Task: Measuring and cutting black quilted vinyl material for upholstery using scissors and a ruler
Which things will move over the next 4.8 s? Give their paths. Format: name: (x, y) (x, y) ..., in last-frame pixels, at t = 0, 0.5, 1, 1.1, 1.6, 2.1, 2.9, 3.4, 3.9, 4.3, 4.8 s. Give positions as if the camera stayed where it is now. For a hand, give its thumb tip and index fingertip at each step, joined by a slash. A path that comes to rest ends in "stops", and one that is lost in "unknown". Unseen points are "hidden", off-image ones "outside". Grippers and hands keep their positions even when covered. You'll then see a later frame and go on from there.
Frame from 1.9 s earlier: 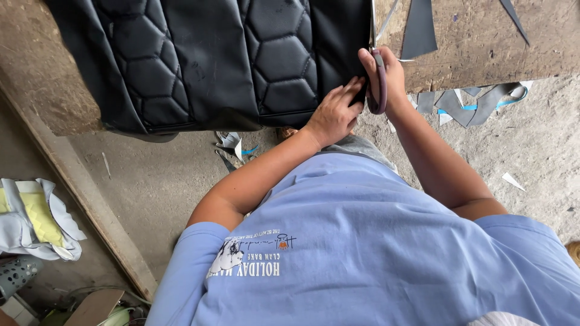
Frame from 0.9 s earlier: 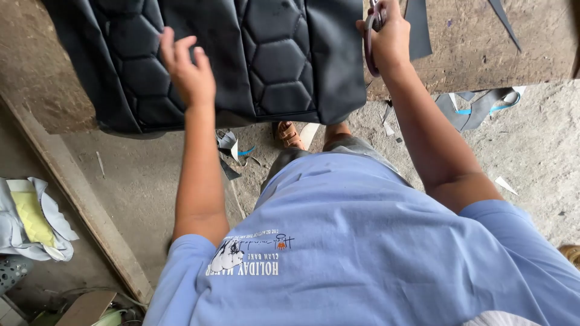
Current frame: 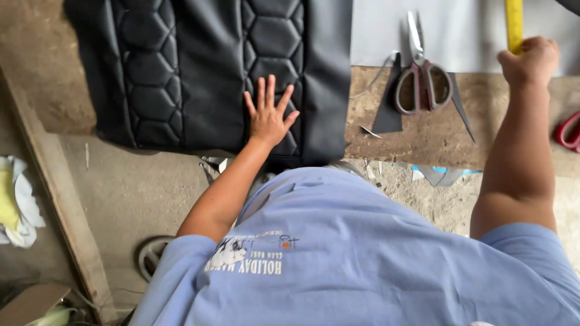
black quilted vinyl seat cover: (213, 59) (216, 38) (225, 14) (227, 12) (231, 9) (226, 14) (220, 3) (218, 8) (232, 50) (245, 78) (230, 84)
long yellow ruler: (514, 23) outside outside outside outside outside outside outside (365, 4) (284, 104) (256, 108)
left hand: (297, 113)/(289, 86) (182, 18)/outside outside outside outside outside outside outside (100, 65)/(70, 53) (109, 107)/(104, 109) (91, 110)/(95, 107)
right hand: (499, 55)/(515, 46) (454, 76)/(462, 84) outside outside outside outside outside outside (363, 25)/(365, 16) (370, 113)/(372, 99) (343, 111)/(342, 97)

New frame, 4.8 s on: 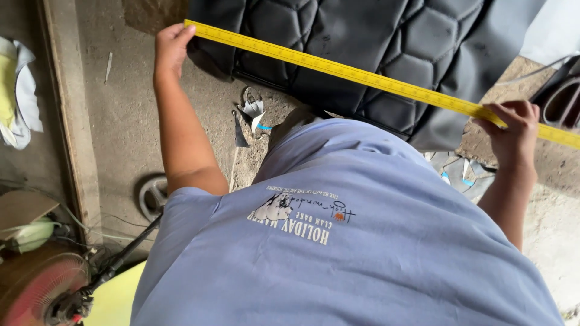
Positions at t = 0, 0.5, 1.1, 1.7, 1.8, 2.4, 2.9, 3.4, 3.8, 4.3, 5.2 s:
black quilted vinyl seat cover: (349, 45) (337, 40) (343, 31) (348, 14) (353, 13) outside outside outside (361, 10) (347, 58) (408, 88)
maroon-handled scissors: (564, 98) (564, 98) (564, 98) (564, 98) (564, 98) (564, 98) (564, 98) (564, 98) (564, 98) (564, 98) outside
long yellow ruler: (390, 84) (418, 95) (423, 96) hidden hidden hidden hidden hidden hidden outside hidden
left hand: (193, 29)/(194, 26) (194, 31)/(195, 29) (197, 32)/(199, 31) outside outside unknown
right hand: (476, 114)/(486, 100) (472, 129)/(479, 140) (471, 131)/(484, 137) (504, 72)/(522, 68) (502, 61)/(522, 62) unknown

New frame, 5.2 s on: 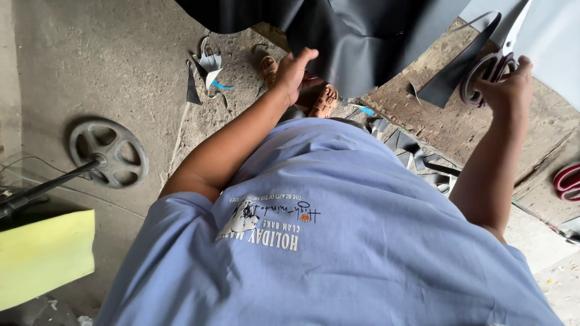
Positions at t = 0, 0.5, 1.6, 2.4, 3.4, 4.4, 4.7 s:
black quilted vinyl seat cover: (340, 32) (339, 39) (324, 37) (323, 26) (326, 5) outside outside
maroon-handled scissors: (497, 65) (436, 113) (327, 112) (320, 76) (298, 36) (300, 25) (302, 16)
left hand: (313, 49)/(311, 56) (311, 76)/(291, 77) (316, 91)/(305, 90) (309, 96)/(301, 93) (291, 92)/(287, 89) (283, 21)/(277, 31) (280, 21)/(274, 29)
right hand: (478, 89)/(526, 61) (421, 129)/(425, 96) (313, 110)/(317, 111) (307, 67)/(310, 71) (285, 21)/(293, 38) (283, 3)/(285, 27) outside/(279, 12)

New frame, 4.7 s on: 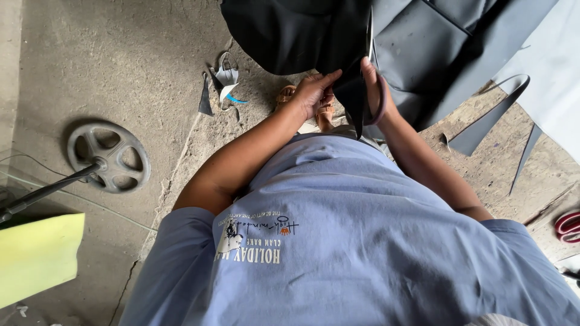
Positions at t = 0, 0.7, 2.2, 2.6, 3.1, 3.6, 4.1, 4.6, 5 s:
black quilted vinyl seat cover: (399, 45) (415, 24) (423, 26) (423, 21) (420, 10) (421, 8) (420, 5) (421, 8) outside
maroon-handled scissors: (375, 80) (394, 60) outside (383, 3) (376, 9) (367, 17) (354, 30) (339, 52) (334, 68)
left hand: (340, 72)/(333, 78) (340, 78)/(331, 86) (348, 80)/(339, 98) (353, 85)/(344, 99) (319, 74)/(314, 92) (322, 78)/(321, 86) (324, 79)/(317, 90) (330, 82)/(326, 91) (330, 91)/(326, 97)
right hand: (366, 57)/(351, 72) (384, 34)/(375, 64) (377, 20)/(397, 19) (374, 28)/(384, 28) (366, 39)/(381, 29) (360, 47)/(371, 35) (348, 61)/(363, 43) (334, 79)/(349, 60) (321, 91)/(333, 78)

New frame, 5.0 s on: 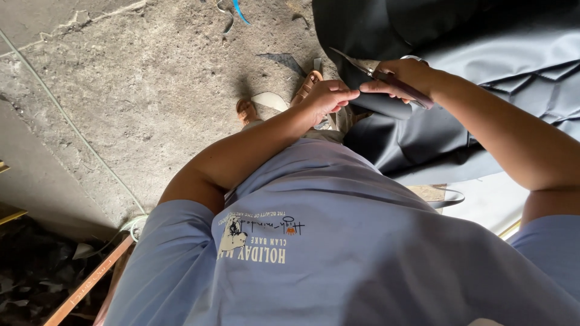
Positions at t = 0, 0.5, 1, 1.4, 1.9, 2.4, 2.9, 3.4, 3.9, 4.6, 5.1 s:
black quilted vinyl seat cover: (476, 72) (468, 84) (456, 99) (437, 107) (413, 118) (392, 122) (383, 139) (383, 139) (426, 60) (542, 5) (563, 44)
maroon-handled scissors: (388, 81) (365, 84) (348, 77) (328, 75) (306, 63) (288, 32) (284, 18) (294, 131) (299, 183) (317, 100) (356, 115)
tapered black vinyl offcut: hidden (355, 106) (326, 108) (301, 100) (272, 84) (245, 61) (224, 48) hidden hidden hidden hidden
left hand: (359, 95)/(351, 96) (345, 98)/(336, 96) (321, 106)/(314, 102) (296, 109)/(292, 101) (260, 103)/(256, 92) (224, 85)/(222, 76) (205, 70)/(201, 60) (232, 64)/(243, 58) (359, 134)/(360, 135) (363, 114)/(363, 137) (368, 121)/(362, 140)
right hand: (362, 90)/(375, 88) (341, 80)/(351, 85) (322, 68)/(337, 74) (304, 54)/(317, 66) (290, 32)/(298, 62) outside/(283, 23) outside/(276, 3) (294, 115)/(298, 114) (301, 173)/(298, 177) (323, 125)/(327, 97) (353, 149)/(363, 117)

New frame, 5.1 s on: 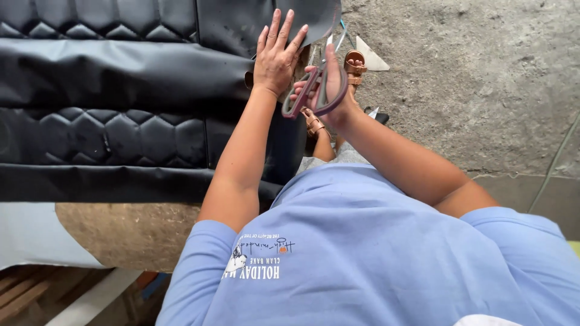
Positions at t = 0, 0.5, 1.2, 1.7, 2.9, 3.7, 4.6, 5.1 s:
black quilted vinyl seat cover: (145, 91) (147, 87) (145, 94) (143, 93) (151, 94) (152, 93) (149, 76) (144, 70)
maroon-handled scissors: (317, 80) (310, 72) (313, 73) (319, 74) (350, 55) (360, 28) outside outside
left hand: (296, 48)/(308, 26) (311, 63)/(307, 30) (310, 55)/(310, 34) (305, 53)/(309, 35) (302, 54)/(309, 36) (297, 54)/(309, 35) outside outside
right hand: (333, 45)/(308, 70) (326, 42)/(296, 64) (330, 44)/(301, 64) (327, 43)/(307, 64) (339, 29)/(335, 50) (341, 10)/(344, 24) (327, 4)/outside outside

